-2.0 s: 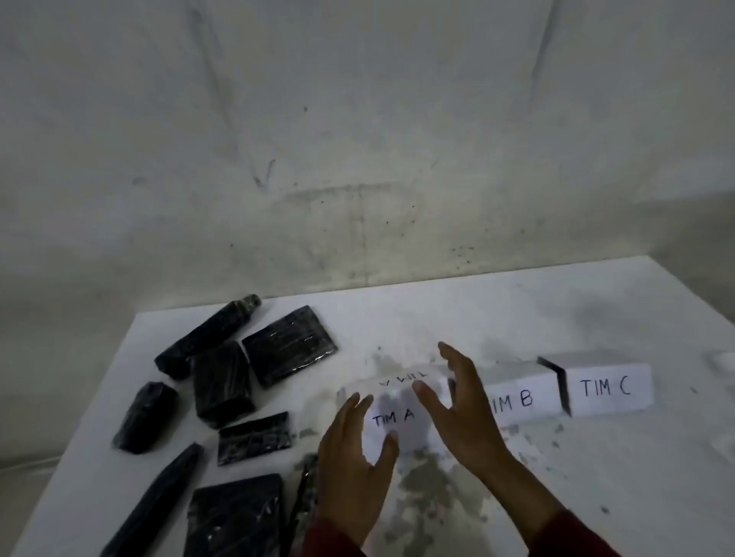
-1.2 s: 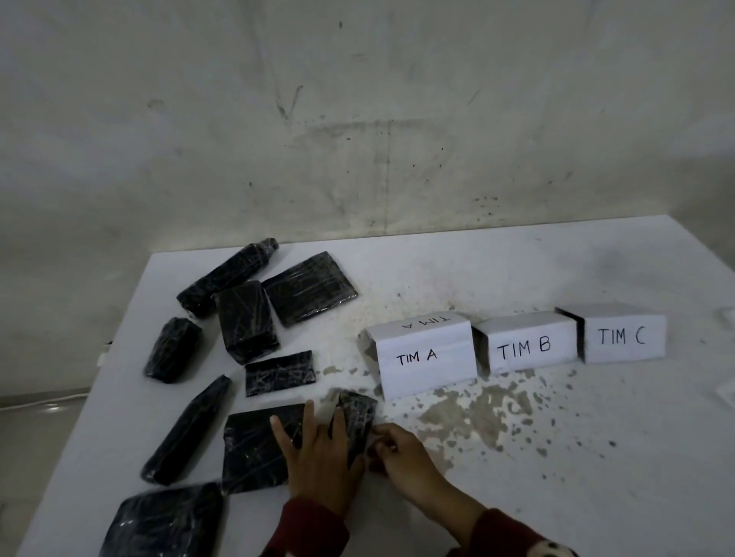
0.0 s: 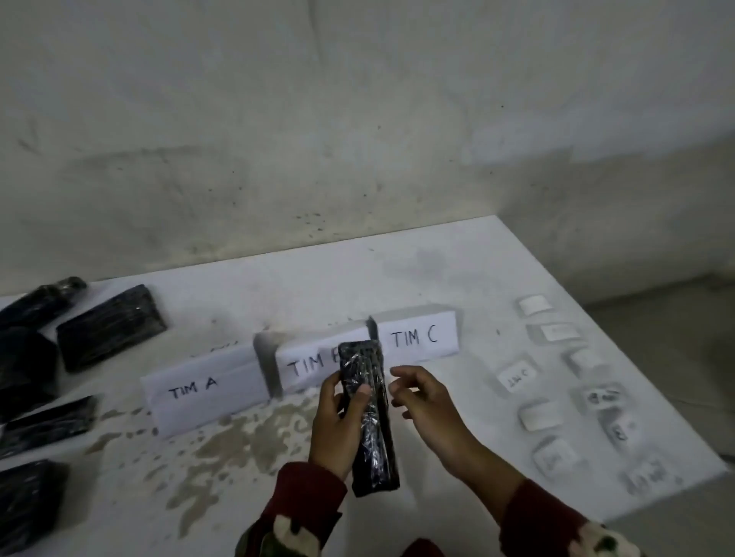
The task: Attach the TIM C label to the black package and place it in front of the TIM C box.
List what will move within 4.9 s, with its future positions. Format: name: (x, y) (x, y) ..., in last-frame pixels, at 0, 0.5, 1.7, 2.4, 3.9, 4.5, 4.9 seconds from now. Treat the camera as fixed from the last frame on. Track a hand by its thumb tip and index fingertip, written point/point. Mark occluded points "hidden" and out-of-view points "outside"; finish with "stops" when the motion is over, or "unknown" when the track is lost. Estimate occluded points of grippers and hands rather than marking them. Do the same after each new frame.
long narrow black package: (369, 418) (446, 414) (443, 392) (445, 396) (464, 404) (456, 401) (447, 391)
white TIM C label: (517, 376) hidden (479, 363) (483, 376) (456, 393) (451, 390) (436, 382)
left hand: (367, 385)/(357, 370) (427, 386)/(414, 373) (421, 369)/(414, 358) (420, 374)/(420, 356) (454, 378)/(454, 374) (437, 381)/(437, 353) (423, 374)/(421, 349)
right hand: (387, 384)/(382, 371) (495, 386)/(506, 369) (484, 356)/(487, 346) (474, 370)/(476, 334) (435, 386)/(428, 346) (430, 385)/(435, 332) (446, 377)/(453, 348)

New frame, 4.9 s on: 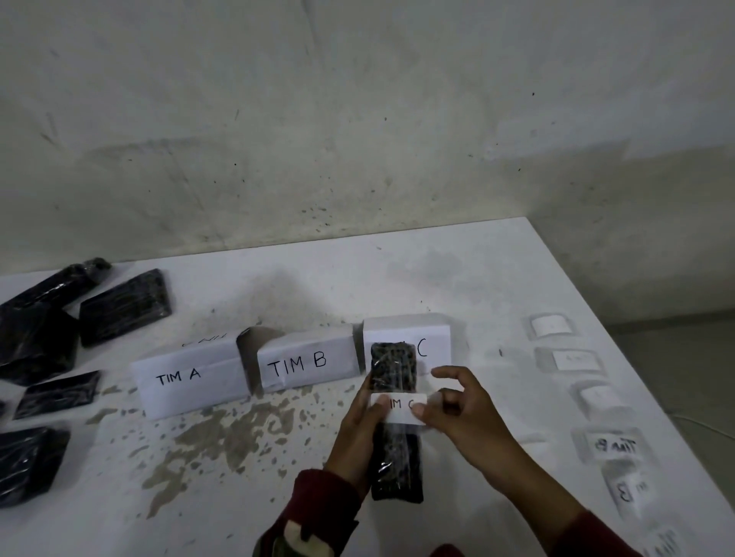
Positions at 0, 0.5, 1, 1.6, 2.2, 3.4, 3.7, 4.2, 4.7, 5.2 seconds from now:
long narrow black package: (395, 425) (400, 423) (399, 416) (400, 411) (402, 416) (400, 416) (399, 412) (399, 412) (401, 409) (407, 411)
white TIM C label: (399, 408) (402, 406) (400, 403) (401, 399) (401, 404) (399, 400) (398, 398) (402, 398) (401, 395) (408, 394)
left hand: (388, 396)/(392, 369) (391, 397)/(406, 393) (389, 394)/(406, 388) (383, 386)/(405, 385) (377, 390)/(404, 383) (379, 384)/(412, 395) (378, 383)/(411, 391) (383, 384)/(400, 383) (378, 380)/(404, 381) (383, 378)/(407, 392)
right hand: (408, 404)/(423, 373) (409, 401)/(429, 373) (411, 396)/(435, 369) (421, 385)/(442, 364) (427, 387)/(412, 393) (422, 375)/(399, 392) (413, 374)/(387, 387) (413, 379)/(403, 386) (422, 373)/(395, 387) (428, 375)/(407, 397)

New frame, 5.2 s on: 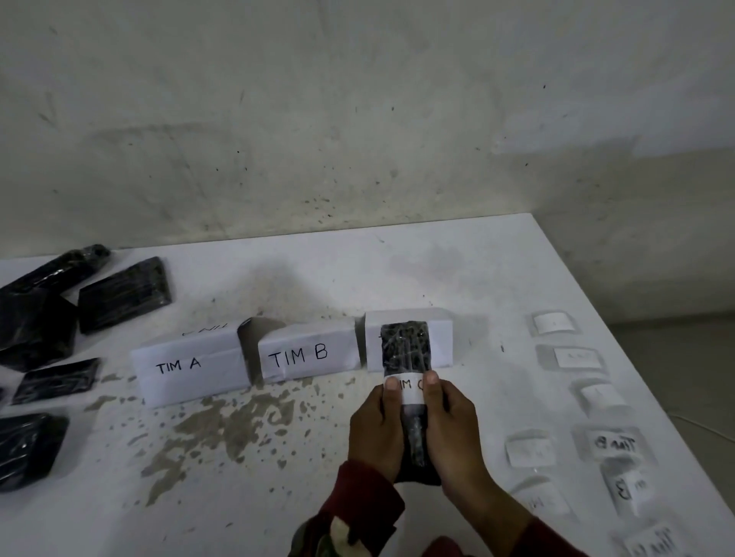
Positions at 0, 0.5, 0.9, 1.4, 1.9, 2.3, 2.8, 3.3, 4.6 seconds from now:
long narrow black package: (411, 405) (398, 400) (406, 400) (400, 406) (363, 434) (331, 462) (332, 452) stops
white TIM C label: (409, 388) (400, 387) (403, 386) (399, 394) (362, 423) (332, 449) stops
left hand: (386, 372)/(409, 386) (371, 373)/(397, 388) (408, 393)/(410, 383) (372, 387)/(390, 412) (344, 420)/(350, 432) (324, 444)/(313, 454) (396, 432)/(391, 437) (493, 455)/(488, 441) (504, 460)/(505, 445)
right hand: (431, 370)/(410, 391) (392, 390)/(385, 386) (423, 379)/(400, 392) (420, 387)/(399, 403) (379, 414)/(381, 424) (344, 448)/(348, 450) (457, 445)/(460, 437) (546, 443)/(534, 410) (546, 430)/(538, 420)

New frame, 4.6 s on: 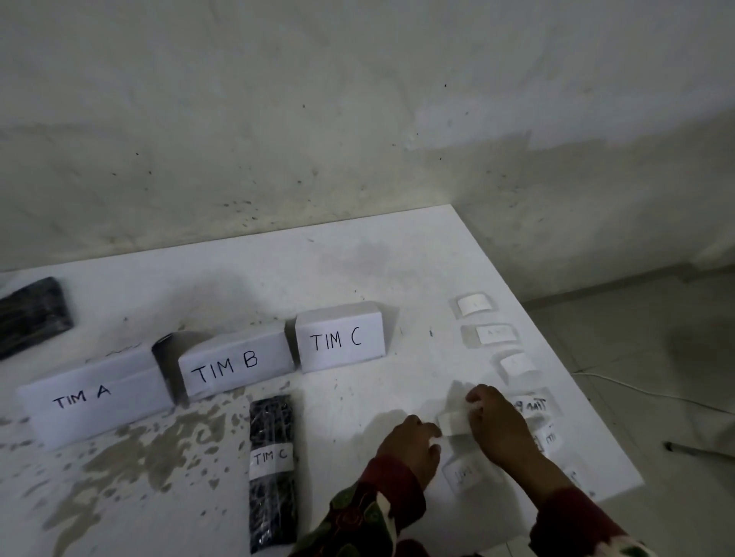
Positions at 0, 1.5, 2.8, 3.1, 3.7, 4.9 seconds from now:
wide rectangular black package: outside outside outside outside outside (192, 440)
white TIM C label: (456, 421) (211, 429) outside (1, 468) outside (165, 437)
left hand: (437, 437)/(438, 423) (223, 398)/(227, 408) outside outside outside (185, 415)/(159, 404)
right hand: (472, 403)/(466, 394) (242, 404)/(264, 377) (60, 448)/(58, 422) (70, 450)/(70, 425) (51, 460)/(59, 425) (183, 421)/(192, 379)

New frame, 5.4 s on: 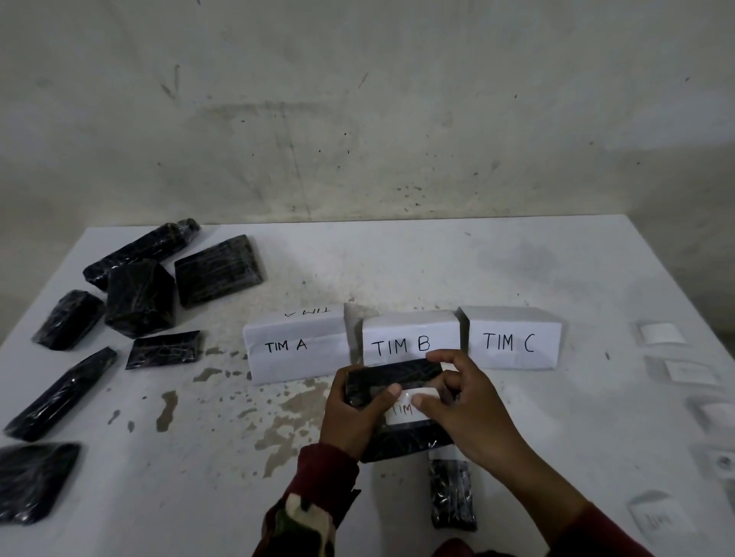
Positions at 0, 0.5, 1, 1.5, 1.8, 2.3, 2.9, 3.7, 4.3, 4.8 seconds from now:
wide rectangular black package: (400, 410) (405, 407) (413, 408) (421, 405) (423, 404) (418, 402) (426, 402) (434, 411) (375, 442) (372, 449)
white TIM C label: (410, 407) (411, 403) (421, 405) (431, 405) (430, 403) (427, 399) (434, 401) (442, 411) (380, 443) (377, 451)
left hand: (394, 386)/(375, 371) (391, 384)/(375, 372) (418, 408)/(383, 367) (402, 388)/(396, 370) (402, 386)/(393, 366) (391, 394)/(387, 367) (387, 373)/(394, 364) (423, 395)/(404, 373) (348, 412)/(345, 411) (353, 407)/(337, 391)
right hand: (408, 394)/(419, 354) (417, 385)/(453, 344) (426, 373)/(425, 371) (462, 370)/(436, 382) (459, 373)/(424, 375) (457, 384)/(429, 387) (486, 359)/(450, 361) (461, 381)/(442, 381) (396, 433)/(398, 419) (410, 431)/(406, 405)

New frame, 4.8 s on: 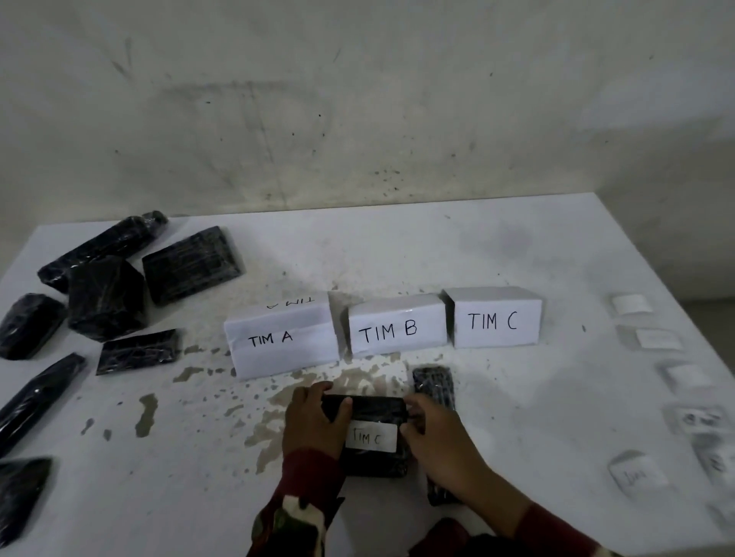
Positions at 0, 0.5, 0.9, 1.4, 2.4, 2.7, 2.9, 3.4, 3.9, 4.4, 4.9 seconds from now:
small flat black package: (138, 351) (138, 351) (138, 350) (155, 357) (470, 385) (544, 407) (556, 407) (546, 404) (528, 393) (494, 373) (493, 382)
white TIM C label: (637, 473) (637, 473) (637, 473) (637, 473) (637, 473) (637, 473) (637, 473) (633, 472) (612, 409) (553, 380) (520, 372)
left hand: (344, 395)/(326, 380) (209, 385)/(200, 377) (142, 354)/(136, 330) (160, 373)/(150, 342) (466, 395)/(458, 377) (515, 406)/(534, 395) (532, 406)/(548, 394) (528, 403)/(538, 389) (514, 391)/(509, 369) (489, 385)/(482, 360) (481, 380)/(483, 357)
right hand: (403, 414)/(397, 389) (292, 400)/(287, 383) (201, 403)/(203, 394) (212, 394)/(212, 384) (493, 364)/(493, 373) (609, 432)/(604, 427) (673, 521)/(653, 471) (645, 520)/(643, 488) (610, 417)/(623, 409) (560, 374)/(559, 380) (529, 375)/(537, 350)

